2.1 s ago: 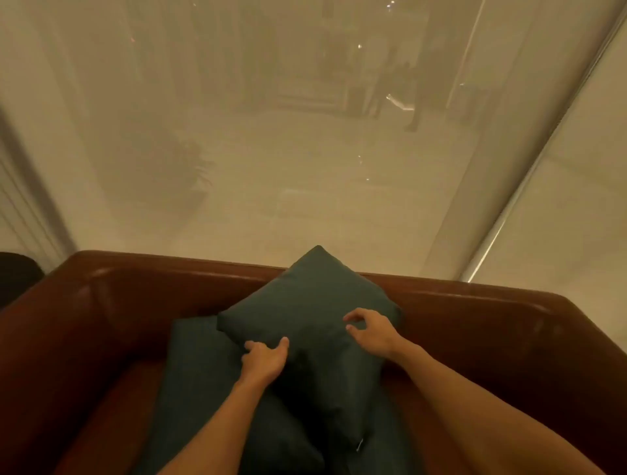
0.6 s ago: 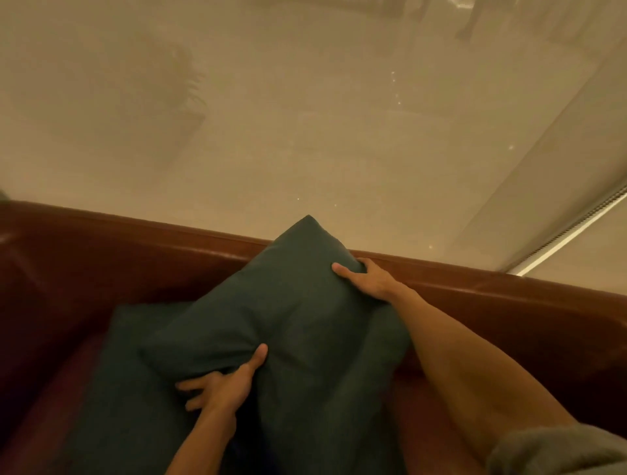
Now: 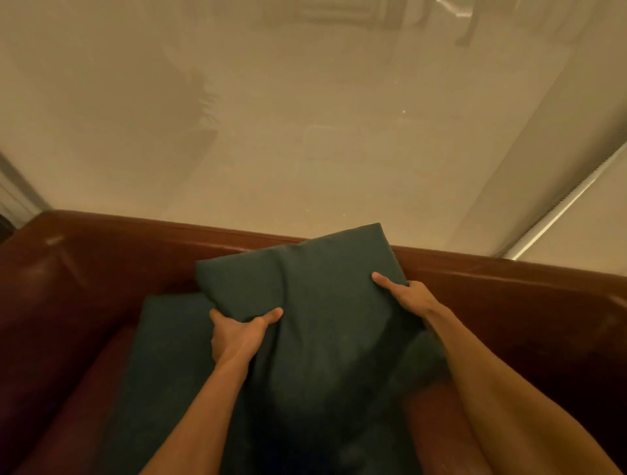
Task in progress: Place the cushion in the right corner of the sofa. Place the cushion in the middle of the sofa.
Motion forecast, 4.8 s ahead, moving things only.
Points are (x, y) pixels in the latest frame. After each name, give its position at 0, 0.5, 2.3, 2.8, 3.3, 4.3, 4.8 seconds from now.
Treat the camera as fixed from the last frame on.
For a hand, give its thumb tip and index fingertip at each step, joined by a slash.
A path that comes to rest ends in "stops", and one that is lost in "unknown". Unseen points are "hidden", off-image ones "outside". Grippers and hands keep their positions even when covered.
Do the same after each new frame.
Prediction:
dark teal cushion: (323, 328) (367, 334) outside outside stops
dark teal cushion: (382, 455) (382, 455) (382, 455) (382, 455) (382, 455) (353, 447) (365, 406)
left hand: (283, 308)/(224, 309) (326, 291)/(275, 272) outside/(615, 378) (597, 431)/(598, 398) (515, 411)/(517, 386) (355, 445)/(315, 425) (378, 425)/(355, 391)
right hand: (372, 272)/(390, 291) (473, 320)/(463, 327) unknown

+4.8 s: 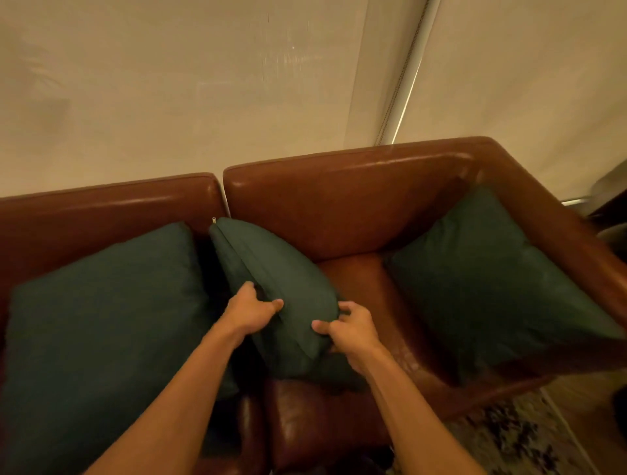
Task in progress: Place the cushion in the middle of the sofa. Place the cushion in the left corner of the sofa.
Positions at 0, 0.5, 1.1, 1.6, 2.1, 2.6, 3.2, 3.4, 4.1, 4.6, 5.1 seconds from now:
dark teal cushion: (284, 299) (336, 306) (341, 280) (333, 264) (352, 231) stops
dark teal cushion: (108, 343) (108, 343) (108, 343) (108, 343) (108, 343) (108, 343) (108, 343) (108, 343) (108, 343) (137, 343) (146, 354)
left hand: (285, 300)/(265, 286) (305, 307)/(326, 237) (304, 249)/(310, 238) (302, 225)/(303, 210) (313, 215)/(302, 202) (297, 218)/(282, 207) (234, 253)/(235, 241) (196, 271)/(198, 257) (16, 365)/(10, 350) (25, 380)/(23, 416) outside/(15, 390)
right hand: (309, 327)/(326, 308) (317, 235)/(338, 217) (412, 269)/(445, 263) (420, 244)/(425, 246) (431, 173)/(438, 160) (399, 184)/(393, 174) (314, 201)/(305, 199) (274, 219)/(265, 220) (150, 318)/(174, 295) (167, 344)/(215, 331) (171, 355)/(200, 351)

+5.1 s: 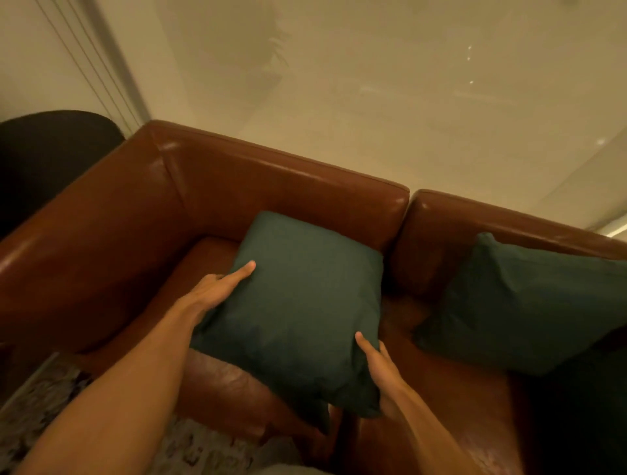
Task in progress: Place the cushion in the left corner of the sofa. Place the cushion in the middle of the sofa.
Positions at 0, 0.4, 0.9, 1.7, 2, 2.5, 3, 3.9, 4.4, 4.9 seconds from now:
dark teal cushion: (299, 309) (270, 297) (153, 269) (135, 269) (145, 273) (147, 262) stops
dark teal cushion: (309, 409) (309, 409) (309, 409) (309, 409) (309, 409) (309, 409) (309, 409) (295, 324) (290, 318) (303, 269)
left hand: (258, 267)/(242, 289) (220, 263)/(212, 251) (81, 224)/(83, 213) (76, 275)/(71, 278) (81, 281)/(65, 264) (143, 273)/(154, 266) (228, 307)/(231, 292) (256, 308)/(247, 295) (248, 281)/(246, 282) (221, 219)/(235, 214)
right hand: (351, 330)/(357, 336) (324, 315)/(340, 319) (190, 300)/(223, 295) (107, 266)/(126, 264) (118, 281)/(131, 278) (223, 293)/(219, 293) (316, 341)/(318, 339) (333, 334)/(341, 341) (340, 302)/(345, 303) (397, 276)/(391, 268)

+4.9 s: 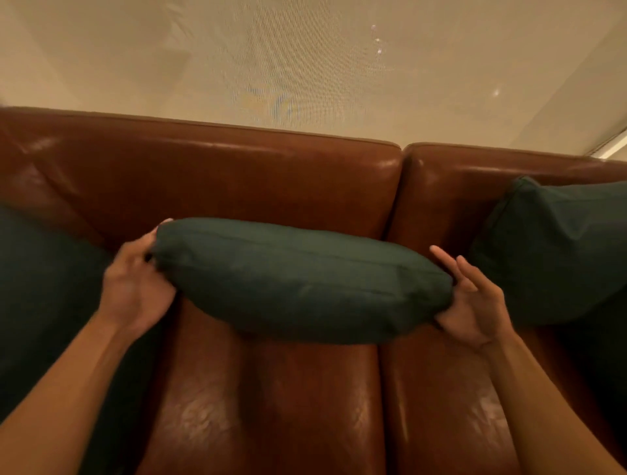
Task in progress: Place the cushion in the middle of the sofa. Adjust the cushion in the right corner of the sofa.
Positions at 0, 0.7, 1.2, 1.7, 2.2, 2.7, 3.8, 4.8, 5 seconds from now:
dark teal cushion: (602, 357) (602, 357) (602, 357) (602, 357) (602, 357) (602, 357) (602, 357) outside outside
dark teal cushion: (304, 279) (296, 250) (276, 253) (269, 253) (269, 253) (269, 253) (269, 253) hidden hidden
left hand: (162, 237)/(184, 224) (213, 205)/(213, 223) (209, 251)/(189, 245) (276, 303)/(270, 280) (543, 364)/(535, 336) outside outside outside outside
right hand: (454, 260)/(427, 249) (370, 253)/(383, 240) (356, 256)/(369, 239) (385, 320)/(385, 307) outside outside outside outside outside

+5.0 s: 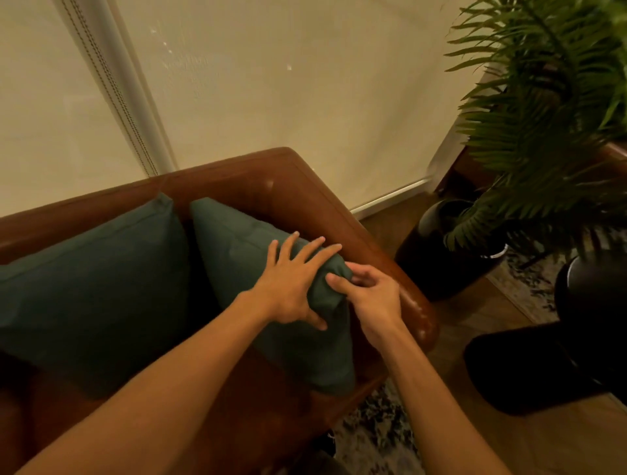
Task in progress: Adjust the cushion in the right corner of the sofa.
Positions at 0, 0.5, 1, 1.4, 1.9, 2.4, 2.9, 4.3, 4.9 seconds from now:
dark teal cushion: (279, 294) (306, 304) (315, 278) (309, 287) (307, 325) (303, 319) (288, 305) (303, 311) (302, 318)
left hand: (327, 327)/(338, 247) (305, 265)/(297, 255) (304, 224)/(296, 200) (248, 207)/(228, 186) (321, 307)/(339, 227) (308, 263)/(310, 237) (282, 230)/(286, 225) (285, 276)/(256, 254) (290, 289)/(256, 290)
right hand: (327, 282)/(339, 267) (388, 274)/(386, 266) (403, 335)/(407, 317) (401, 285)/(400, 273) (327, 263)/(325, 255) (353, 298)/(355, 280) (344, 389)/(353, 360) (359, 340)/(361, 354) (348, 359)/(357, 332)

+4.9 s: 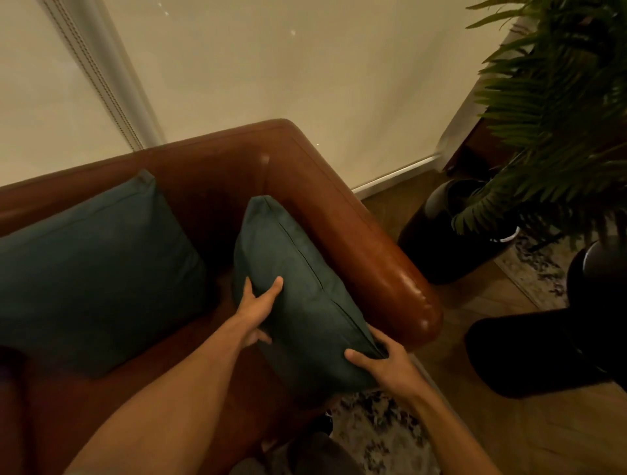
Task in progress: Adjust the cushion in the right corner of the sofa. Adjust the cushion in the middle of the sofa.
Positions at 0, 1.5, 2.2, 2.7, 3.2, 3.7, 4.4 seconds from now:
dark teal cushion: (299, 304) (284, 271) stops
dark teal cushion: (103, 274) (103, 274) (103, 274) (86, 282) (12, 325) outside outside
left hand: (284, 276)/(249, 275) (91, 311)/(68, 299) outside (11, 284)/outside outside outside outside
right hand: (344, 353)/(355, 323) (210, 251)/(200, 247) (123, 227)/(147, 202) (97, 193)/(134, 192) outside (105, 283)/(131, 278) (86, 207)/(115, 215)

